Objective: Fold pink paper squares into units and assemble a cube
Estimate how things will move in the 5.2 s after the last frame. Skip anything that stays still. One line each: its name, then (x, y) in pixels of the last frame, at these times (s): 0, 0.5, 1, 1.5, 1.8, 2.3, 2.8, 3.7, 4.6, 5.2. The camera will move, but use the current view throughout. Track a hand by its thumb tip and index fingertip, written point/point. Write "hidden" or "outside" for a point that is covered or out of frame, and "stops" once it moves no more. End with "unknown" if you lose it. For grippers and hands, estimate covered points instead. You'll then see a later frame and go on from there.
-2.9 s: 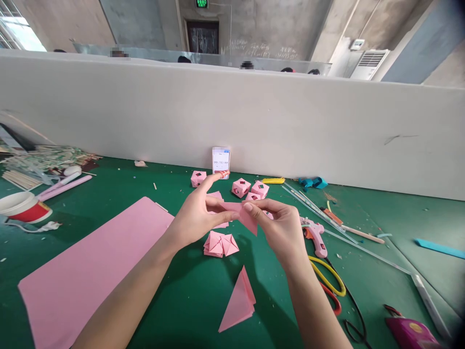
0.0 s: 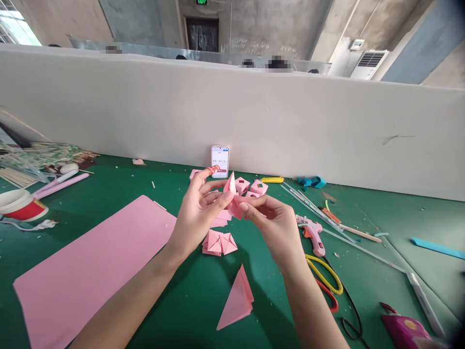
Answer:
left hand: (232, 191)/(217, 169) (230, 193)/(217, 169) (235, 201)/(225, 178) (228, 192)/(222, 174) (236, 201)/(225, 179) (238, 201)/(230, 182) (235, 199)/(229, 179) (231, 191)/(223, 172) (235, 199)/(223, 176) (220, 199)/(219, 196)
right hand: (241, 201)/(241, 206) (247, 196)/(250, 198) (240, 203)/(241, 199) (257, 191)/(246, 187) (247, 199)/(239, 198) (245, 196)/(226, 205) (254, 189)/(230, 194) (238, 200)/(238, 202) (239, 201)/(240, 205) (235, 202)/(231, 204)

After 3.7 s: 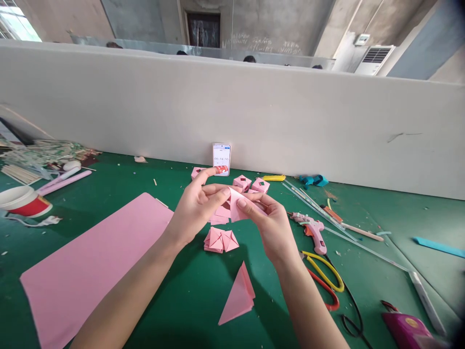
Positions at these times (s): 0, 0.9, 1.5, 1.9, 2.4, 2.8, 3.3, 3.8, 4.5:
left hand: (234, 188)/(225, 170) (237, 196)/(225, 173) (222, 197)/(220, 193) (226, 202)/(221, 194) (226, 199)/(219, 195) (229, 201)/(223, 195) (232, 206)/(227, 197) (233, 211)/(226, 194) (226, 203)/(221, 195)
right hand: (240, 198)/(240, 200) (241, 199)/(242, 203) (237, 200)/(232, 202) (231, 209)/(231, 208) (237, 200)/(230, 207) (229, 210)/(231, 206) (228, 209)/(227, 209) (232, 203)/(233, 203) (231, 202)/(231, 203)

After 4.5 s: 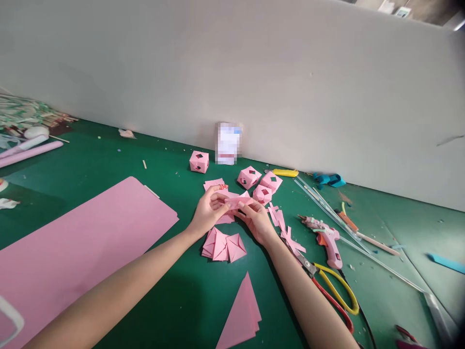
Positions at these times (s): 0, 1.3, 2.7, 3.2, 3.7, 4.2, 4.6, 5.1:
left hand: (233, 201)/(226, 189) (229, 199)/(217, 182) (234, 203)/(223, 196) (235, 203)/(222, 196) (234, 203)/(224, 198) (237, 206)/(227, 195) (237, 208)/(228, 190) (235, 207)/(225, 190)
right hand: (239, 200)/(238, 200) (240, 201)/(244, 207) (239, 201)/(242, 206) (238, 202)/(240, 204) (238, 201)/(241, 205) (237, 201)/(239, 204) (236, 203)/(238, 206) (234, 203)/(238, 211)

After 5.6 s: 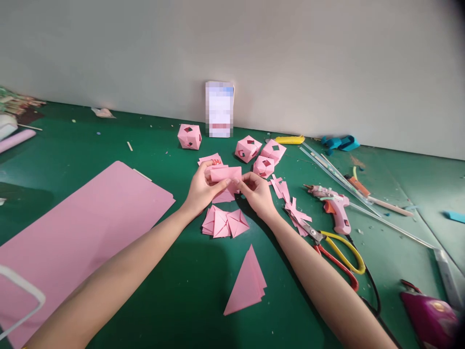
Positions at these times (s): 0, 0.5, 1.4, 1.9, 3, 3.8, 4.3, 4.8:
right hand: (232, 178)/(238, 185) (235, 177)/(239, 185) (231, 180)/(243, 190) (231, 180)/(244, 192) (224, 186)/(241, 194) (232, 181)/(236, 187) (236, 183)/(236, 172) (244, 179)/(249, 166)

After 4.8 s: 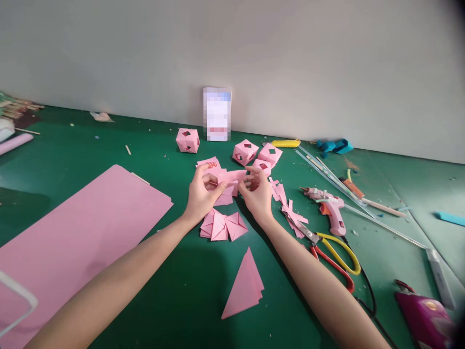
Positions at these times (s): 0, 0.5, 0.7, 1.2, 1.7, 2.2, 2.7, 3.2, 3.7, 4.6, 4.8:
right hand: (241, 182)/(246, 169) (235, 182)/(237, 184) (241, 179)/(241, 181) (237, 179)/(239, 182) (241, 175)/(241, 180) (231, 182)/(238, 185) (230, 185)/(235, 195) (240, 181)/(239, 189) (231, 185)/(231, 191) (237, 182)/(235, 188) (233, 187)/(235, 194)

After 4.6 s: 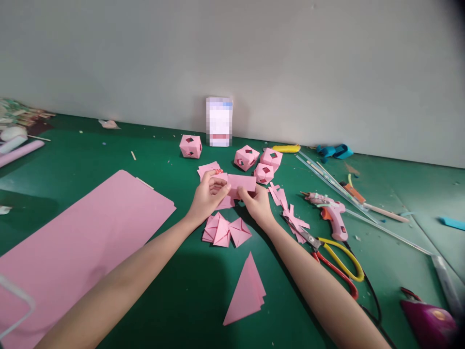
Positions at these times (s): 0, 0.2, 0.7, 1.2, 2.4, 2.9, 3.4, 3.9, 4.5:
right hand: (238, 186)/(237, 193) (234, 191)/(236, 199) (244, 183)/(244, 192) (233, 190)/(233, 193) (242, 181)/(244, 180) (234, 187)/(236, 187) (229, 188)/(232, 189) (227, 191)/(234, 186) (223, 199)/(232, 185)

